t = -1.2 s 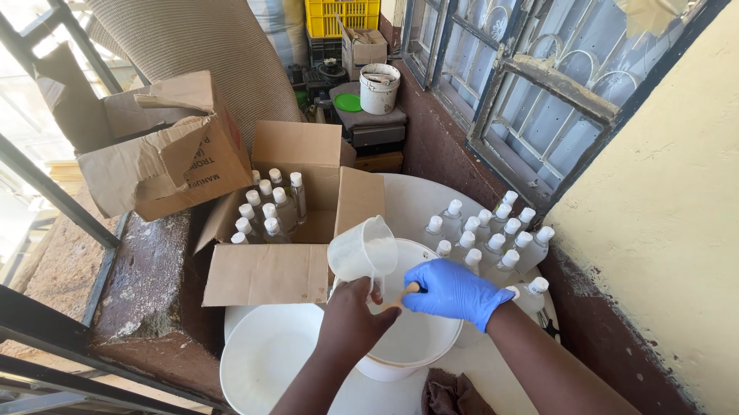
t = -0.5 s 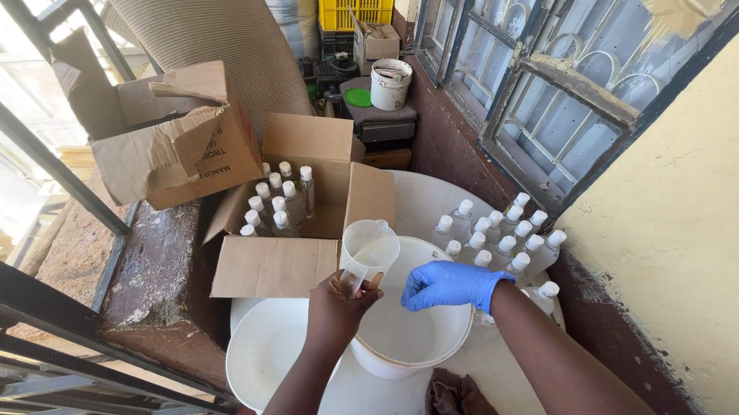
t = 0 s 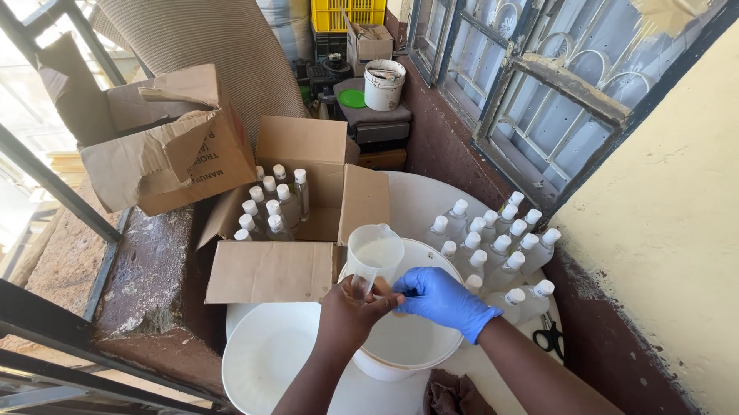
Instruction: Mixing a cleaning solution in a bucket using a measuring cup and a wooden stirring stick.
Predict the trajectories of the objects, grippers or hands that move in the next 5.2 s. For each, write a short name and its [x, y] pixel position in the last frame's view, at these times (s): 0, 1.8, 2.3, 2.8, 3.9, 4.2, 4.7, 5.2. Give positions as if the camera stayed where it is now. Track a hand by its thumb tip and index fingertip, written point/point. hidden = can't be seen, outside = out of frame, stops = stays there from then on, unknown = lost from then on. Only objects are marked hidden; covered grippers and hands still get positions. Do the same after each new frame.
clear plastic measuring cup: [374, 252] [352, 405] [364, 400] stops
small wooden stirring spoon: [382, 290] [363, 394] [373, 390] [374, 393] stops
white plastic mixing bucket: [404, 315] [404, 315] [404, 315] [404, 315] [396, 308] [396, 302] stops
left hand: [400, 299]/[374, 306] outside [348, 414]/outside [345, 408]/outside [337, 295]/[352, 279] [347, 282]/[356, 262] stops
right hand: [390, 304]/[392, 303] [387, 312]/[378, 308] [394, 324]/[389, 326] [402, 339]/[405, 338] [406, 349]/[401, 325] [389, 370]/[362, 326] [391, 363]/[392, 336] [390, 349]/[381, 315]

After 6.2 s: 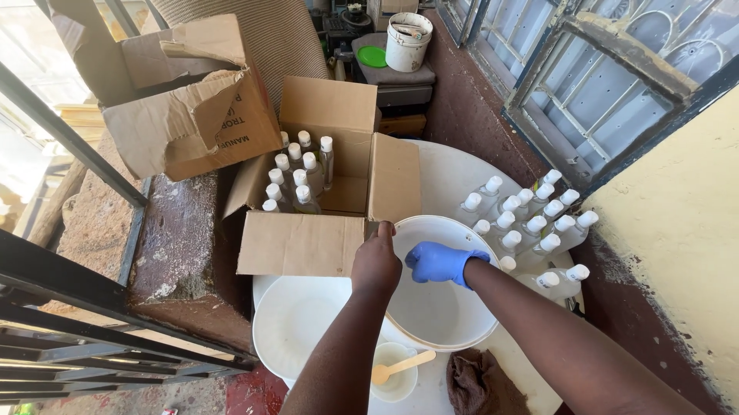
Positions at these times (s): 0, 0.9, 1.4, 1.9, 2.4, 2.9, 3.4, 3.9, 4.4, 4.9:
right hand: [422, 279]/[424, 279] [403, 318]/[397, 323] [429, 288]/[432, 281] [408, 304]/[406, 275] [399, 318]/[405, 311] [451, 283]/[455, 268] [408, 296]/[404, 274] [397, 325]/[404, 331] [446, 263]/[448, 252] [434, 282]/[422, 272]

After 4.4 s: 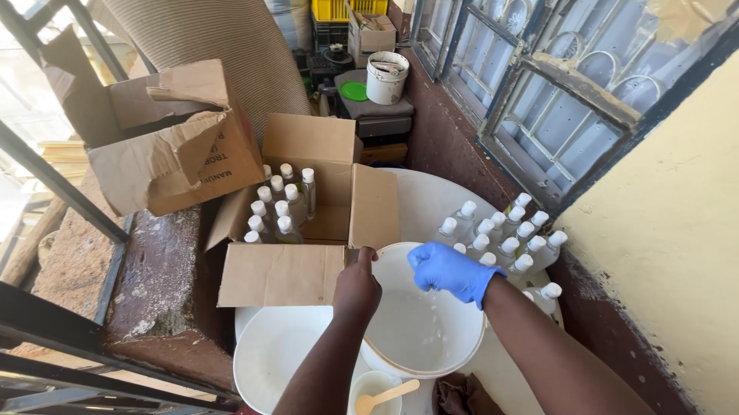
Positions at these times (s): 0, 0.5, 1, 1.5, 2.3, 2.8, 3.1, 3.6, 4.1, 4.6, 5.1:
right hand: [423, 286]/[424, 275] [413, 306]/[401, 295] [398, 363]/[395, 365] [397, 306]/[401, 309] [417, 304]/[407, 300] [410, 276]/[404, 285] [412, 274]/[397, 280] [403, 319]/[403, 304] [387, 316]/[393, 280] [413, 335]/[404, 318] [418, 336]/[407, 315]

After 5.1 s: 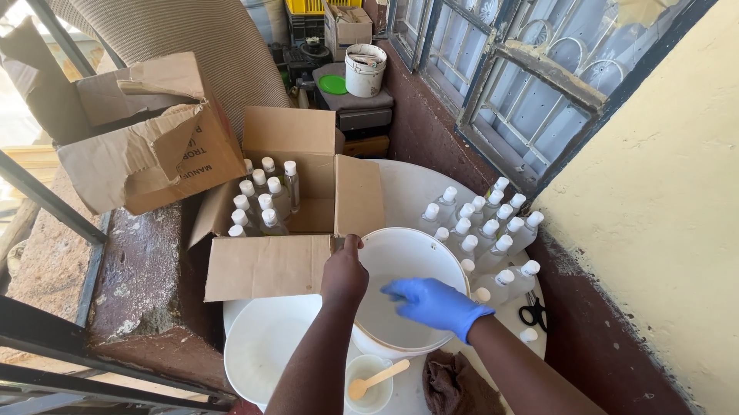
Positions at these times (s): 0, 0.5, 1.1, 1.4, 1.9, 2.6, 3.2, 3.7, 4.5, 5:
left hand: [352, 263]/[359, 249] [352, 264]/[359, 249] [352, 264]/[359, 250] [343, 270]/[359, 249] [343, 270]/[359, 250] [344, 270]/[361, 249] [429, 306]/[414, 285] [445, 317]/[430, 310] [435, 314]/[429, 317] [417, 295]/[421, 280]
right hand: [405, 317]/[393, 298] [418, 321]/[411, 312] [410, 310]/[398, 298] [397, 301]/[386, 288] [400, 278]/[388, 275] [486, 237]/[426, 225] [453, 238]/[423, 243] [449, 225]/[404, 241] [385, 254]/[388, 262] [400, 270]/[413, 275]

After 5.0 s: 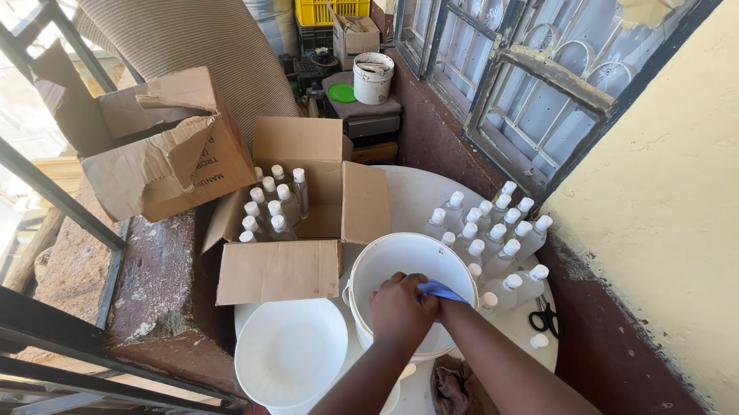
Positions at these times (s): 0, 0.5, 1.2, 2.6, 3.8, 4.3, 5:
small wooden stirring spoon: [408, 370] [408, 370] [408, 370] [408, 370] [408, 370] [393, 382] [415, 338]
left hand: [424, 299]/[428, 285] [449, 324]/[444, 325] [356, 282]/[363, 245] [357, 277]/[363, 250] [355, 280]/[366, 247] [353, 279]/[363, 246] [360, 279]/[363, 250]
right hand: [408, 275]/[421, 280] [390, 291]/[401, 289] [416, 354]/[409, 337] [381, 295]/[396, 302] [386, 358]/[377, 357] [386, 390]/[385, 390] [449, 348]/[436, 343]

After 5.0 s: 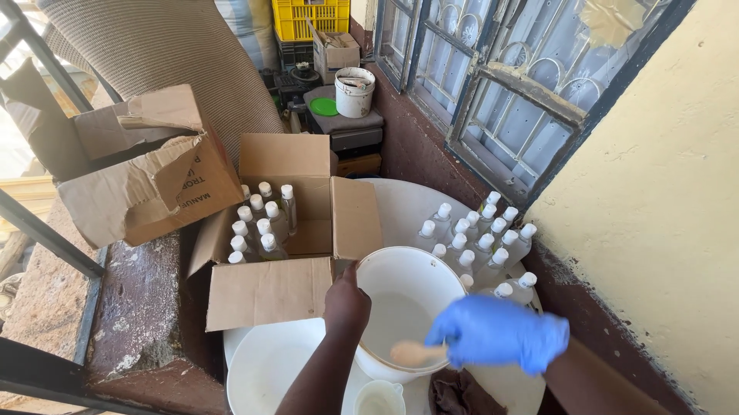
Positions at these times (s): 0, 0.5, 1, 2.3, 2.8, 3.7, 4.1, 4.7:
small wooden stirring spoon: [426, 352] [385, 352] [410, 361] [372, 331] [421, 263] [434, 289] [439, 299] [440, 297]
right hand: [449, 358]/[435, 354] [393, 349]/[390, 349] [402, 357]/[412, 349] [385, 342]/[373, 335] [436, 278]/[426, 260] [454, 301]/[440, 284] [456, 314]/[444, 298] [460, 312]/[448, 302]

